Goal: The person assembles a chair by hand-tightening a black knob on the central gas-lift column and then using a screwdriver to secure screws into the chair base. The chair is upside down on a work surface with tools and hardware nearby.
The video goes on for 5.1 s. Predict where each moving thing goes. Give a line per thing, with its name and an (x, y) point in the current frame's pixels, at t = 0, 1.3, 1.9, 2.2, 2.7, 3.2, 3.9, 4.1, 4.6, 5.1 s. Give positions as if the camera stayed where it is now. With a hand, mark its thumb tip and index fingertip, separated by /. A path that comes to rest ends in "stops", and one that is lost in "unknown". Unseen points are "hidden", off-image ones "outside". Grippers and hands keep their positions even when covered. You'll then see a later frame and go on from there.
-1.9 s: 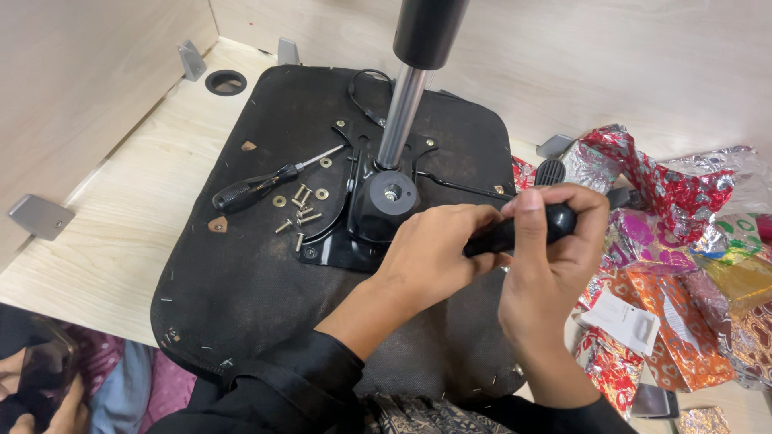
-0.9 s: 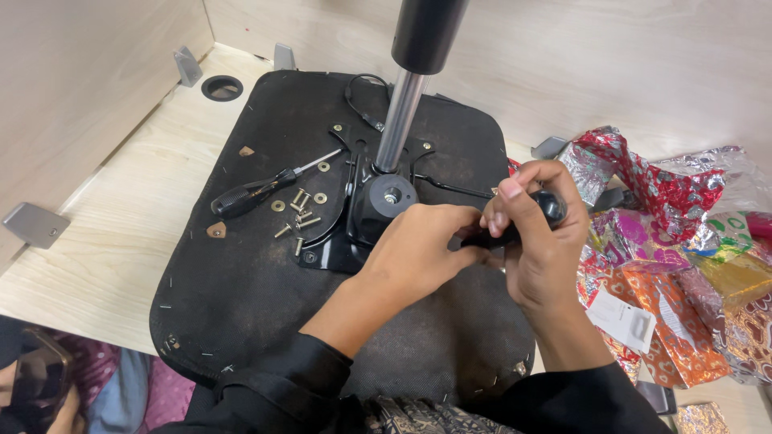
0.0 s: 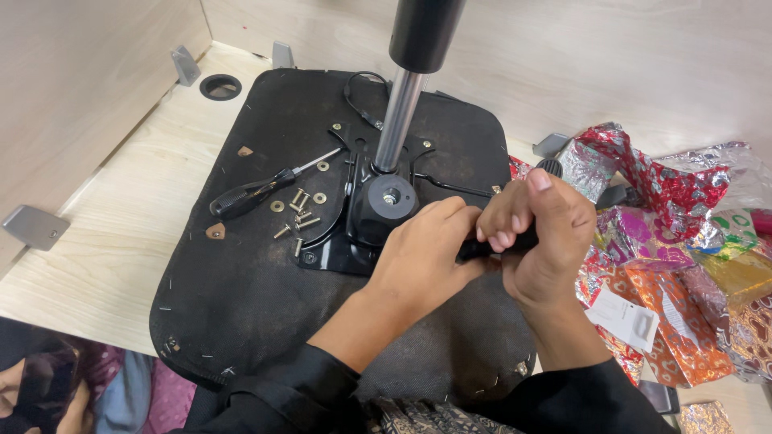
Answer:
large black-handled screwdriver: (495, 244) (501, 238) (500, 247) (494, 236) (501, 232) (504, 234) (510, 249) (496, 256) (526, 243) (506, 248)
left hand: (496, 264)/(478, 228) (500, 262)/(495, 228) (504, 274)/(503, 237) (511, 269)/(508, 222) (506, 257)/(504, 212) (501, 275)/(501, 242) (522, 278)/(521, 235) (511, 299)/(516, 259) (523, 276)/(516, 225) (509, 271)/(513, 232)
right hand: (543, 176)/(528, 230) (549, 172)/(521, 225) (559, 180)/(547, 173) (528, 174)/(522, 147) (501, 192)/(519, 158) (504, 245)/(482, 189) (607, 182)/(566, 259) (595, 200)/(582, 279) (659, 183)/(560, 199) (602, 164)/(552, 242)

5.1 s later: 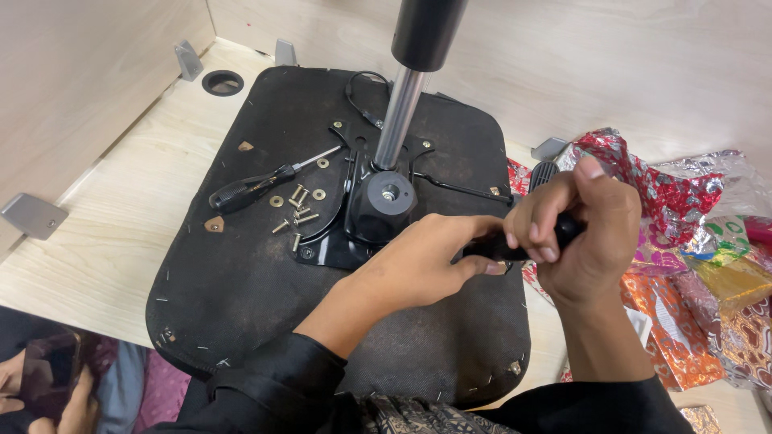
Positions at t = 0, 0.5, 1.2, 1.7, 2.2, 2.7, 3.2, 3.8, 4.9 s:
large black-handled screwdriver: (504, 246) (500, 226) (496, 235) (498, 239) (479, 246) (500, 233) (488, 241) (492, 229) (484, 238)
left hand: (507, 269)/(511, 231) (493, 254)/(485, 223) (490, 257)/(489, 221) (502, 269)/(475, 230) (484, 267)/(489, 250) (503, 270)/(490, 229) (496, 267)/(497, 245) (500, 252)/(481, 233) (500, 259)/(498, 224)
right hand: (599, 164)/(550, 240) (564, 178)/(516, 207) (562, 155)/(522, 225) (562, 167)/(521, 226) (551, 152)/(520, 244) (557, 152)/(517, 191) (519, 165)/(525, 238) (566, 145)/(536, 205) (549, 155)/(525, 228)

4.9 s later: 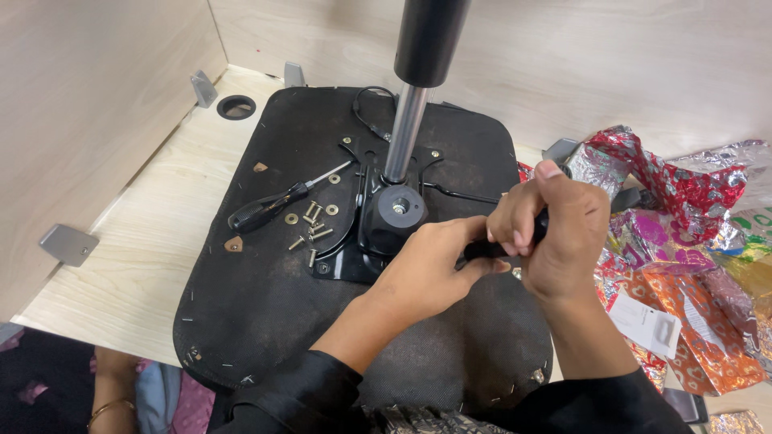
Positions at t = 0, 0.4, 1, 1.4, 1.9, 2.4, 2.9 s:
large black-handled screwdriver: (492, 248) (506, 232) (498, 240) (510, 253) (558, 270) (553, 258) (561, 251)
left hand: (509, 268)/(507, 233) (489, 251)/(486, 225) (467, 281)/(463, 244) (446, 277)/(445, 269) (438, 280)/(439, 278) (443, 280)/(441, 271) (427, 304)/(433, 289)
right hand: (553, 165)/(533, 237) (608, 164)/(527, 197) (582, 166)/(542, 221) (625, 178)/(584, 238) (678, 200)/(640, 247) (636, 186)/(605, 214) (521, 231)/(522, 252)

